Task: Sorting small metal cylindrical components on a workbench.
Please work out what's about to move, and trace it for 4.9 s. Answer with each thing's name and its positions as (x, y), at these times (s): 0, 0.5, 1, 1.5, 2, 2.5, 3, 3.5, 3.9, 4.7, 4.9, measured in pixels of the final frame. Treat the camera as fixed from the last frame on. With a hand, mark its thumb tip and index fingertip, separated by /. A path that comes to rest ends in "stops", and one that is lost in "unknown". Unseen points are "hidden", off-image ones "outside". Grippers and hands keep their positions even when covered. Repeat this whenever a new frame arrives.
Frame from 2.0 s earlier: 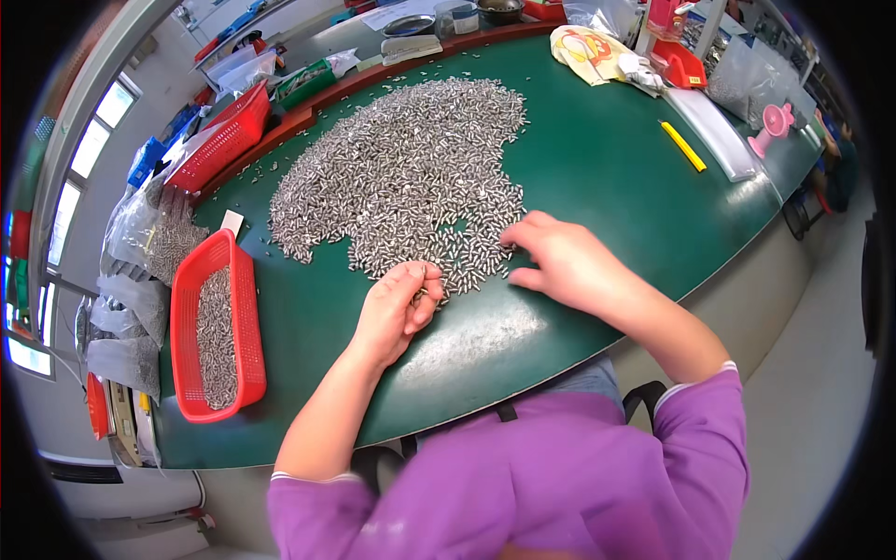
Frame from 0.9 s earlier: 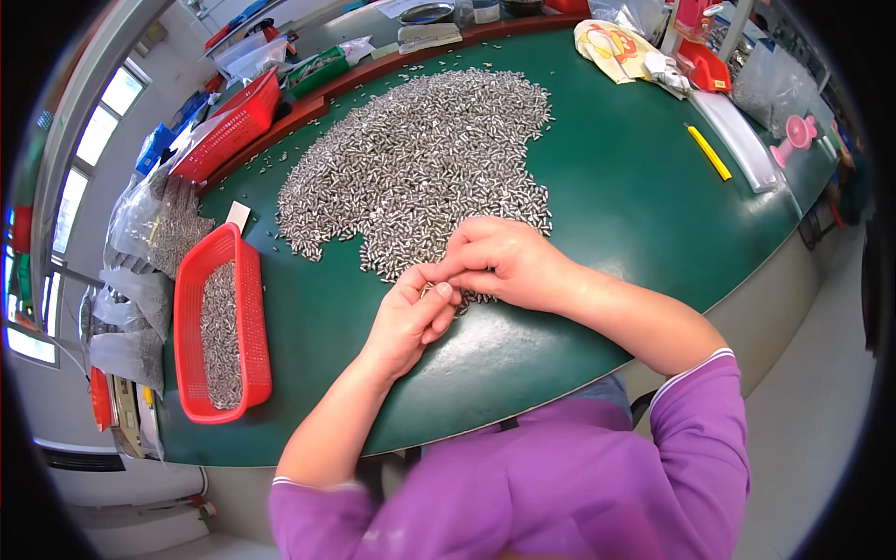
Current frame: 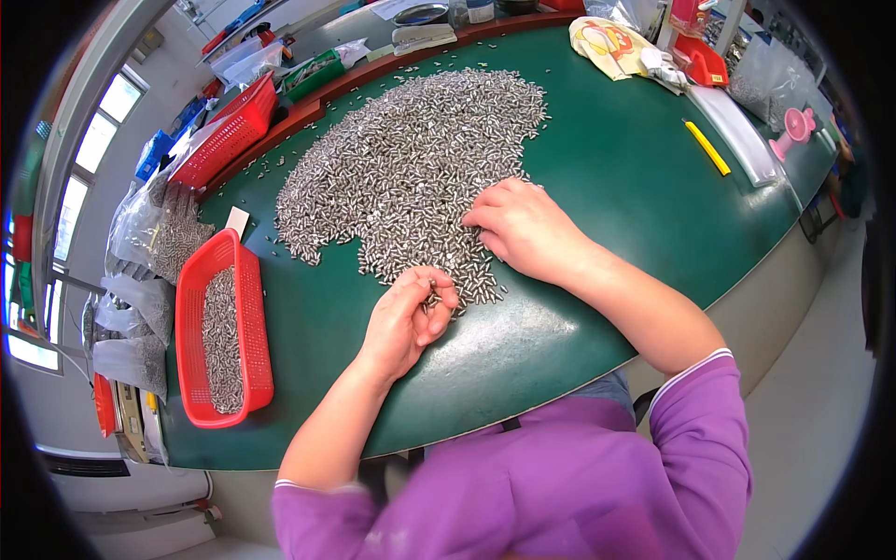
left hand: (424, 279)/(444, 279) (432, 282)/(445, 276) (428, 273)/(446, 279) (427, 277)/(447, 278) (438, 281)/(449, 279) (432, 278)/(442, 277) (420, 276)/(441, 281) (424, 283)/(442, 278) (439, 282)/(445, 271) (408, 262)/(459, 274) (424, 270)/(450, 276)
right hand: (483, 228)/(476, 220) (464, 247)/(459, 236) (475, 250)/(462, 237) (476, 240)/(465, 229) (466, 231)/(456, 217) (453, 270)/(423, 245) (466, 251)/(468, 244) (469, 251)/(459, 242) (445, 275)/(438, 269) (443, 288)/(441, 277) (451, 264)/(454, 247)

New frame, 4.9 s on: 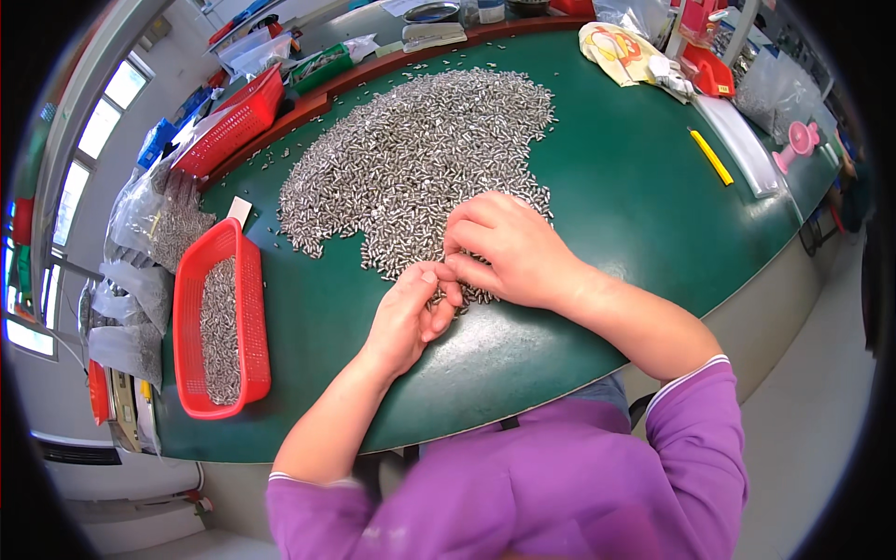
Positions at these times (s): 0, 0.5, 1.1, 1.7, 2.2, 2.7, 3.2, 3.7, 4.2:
right hand: (455, 261)/(459, 245) (472, 229)/(444, 213) (464, 244)/(453, 236) (451, 276)/(436, 266) (465, 241)/(463, 234) (442, 275)/(400, 246) (462, 242)/(459, 234) (452, 255)/(441, 242) (457, 243)/(454, 233)

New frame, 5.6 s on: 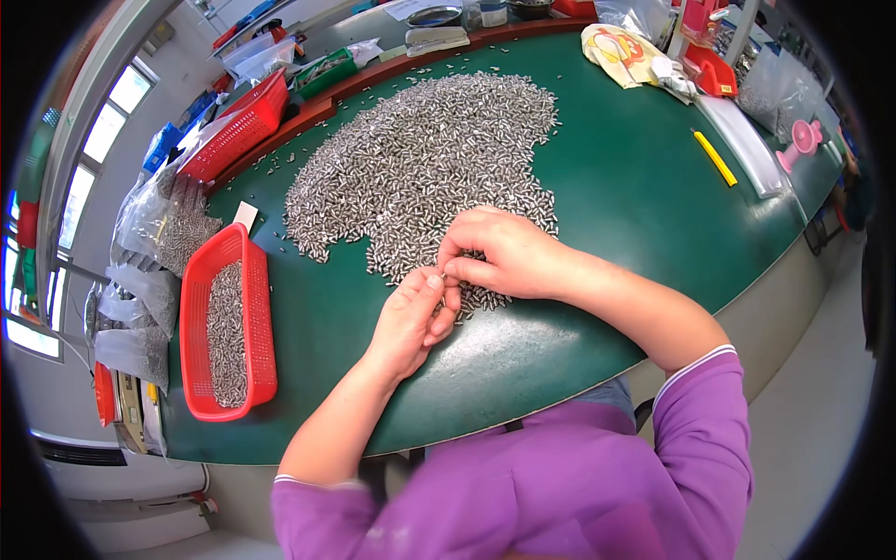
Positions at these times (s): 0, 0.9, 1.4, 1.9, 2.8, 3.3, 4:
right hand: (454, 271)/(450, 263) (680, 115)/(681, 120) (816, 255)/(811, 255) (504, 249)/(499, 220) (452, 283)/(439, 277) (469, 248)/(459, 237) (453, 277)/(436, 268)

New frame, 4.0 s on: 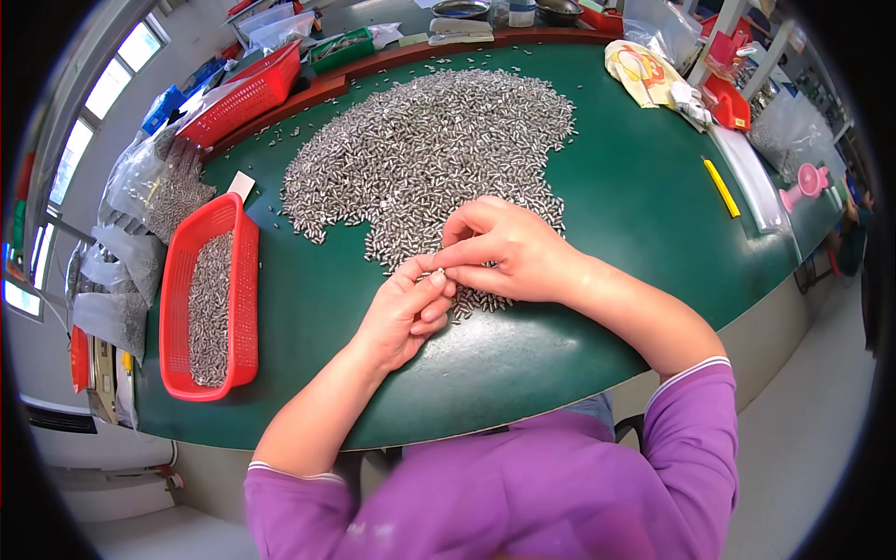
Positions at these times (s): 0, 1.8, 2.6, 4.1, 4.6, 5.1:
right hand: (456, 274)/(440, 263) (472, 252)/(465, 241) (448, 267)/(441, 258) (458, 251)/(445, 230) (467, 253)/(443, 221) (469, 242)/(465, 232)

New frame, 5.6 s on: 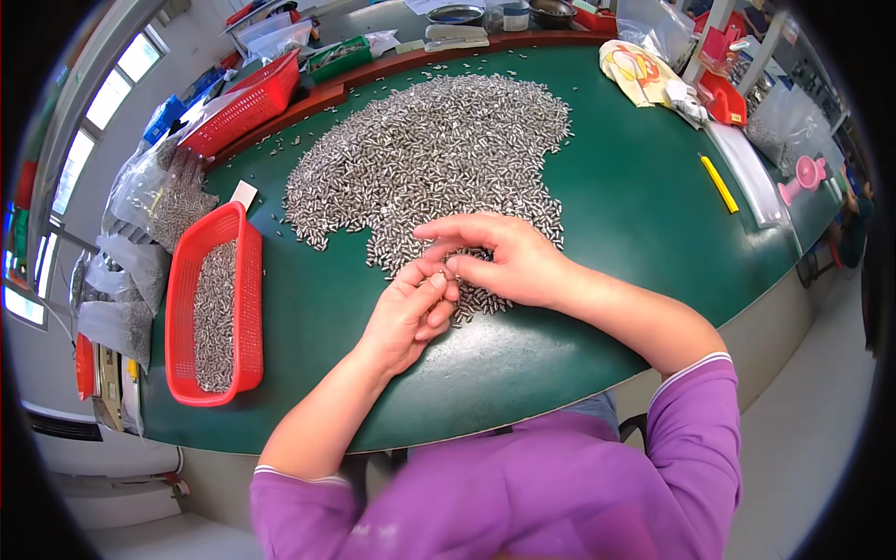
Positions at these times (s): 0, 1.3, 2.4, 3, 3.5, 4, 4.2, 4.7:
right hand: (456, 265)/(425, 227) (450, 256)/(442, 246) (473, 254)/(469, 244) (454, 276)/(448, 261) (475, 251)/(470, 237) (481, 244)/(480, 236) (481, 243)/(479, 234) (464, 254)/(454, 239)

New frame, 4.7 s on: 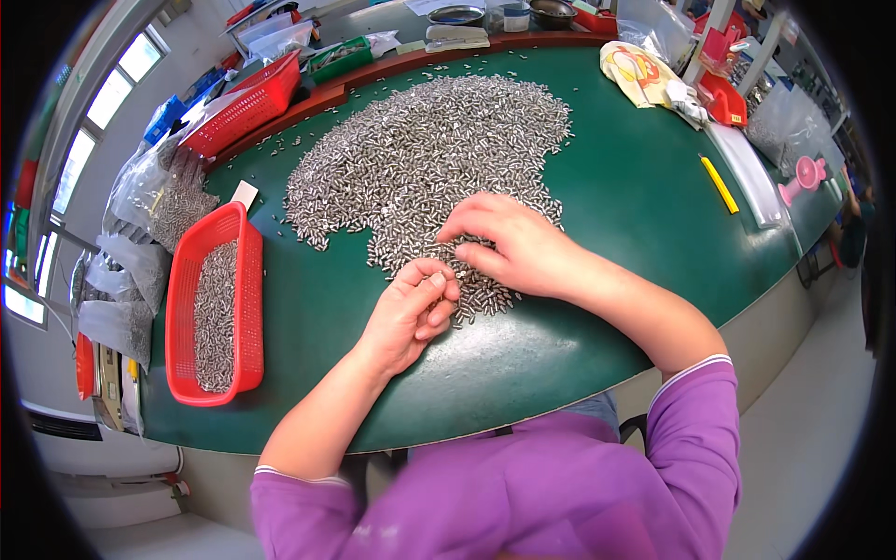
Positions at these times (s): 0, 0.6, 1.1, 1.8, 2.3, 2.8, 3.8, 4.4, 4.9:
left hand: (438, 275)/(446, 267) (435, 271)/(450, 273) (433, 271)/(447, 274) (442, 274)/(447, 276) (432, 276)/(447, 278) (430, 270)/(446, 277) (436, 271)/(449, 272) (429, 274)/(447, 275) (422, 264)/(437, 282)
right hand: (465, 255)/(455, 239) (468, 255)/(464, 245) (479, 253)/(471, 240) (455, 284)/(423, 260) (472, 258)/(468, 248) (468, 260)/(466, 251) (459, 269)/(448, 256) (468, 264)/(464, 255) (471, 259)/(469, 251)

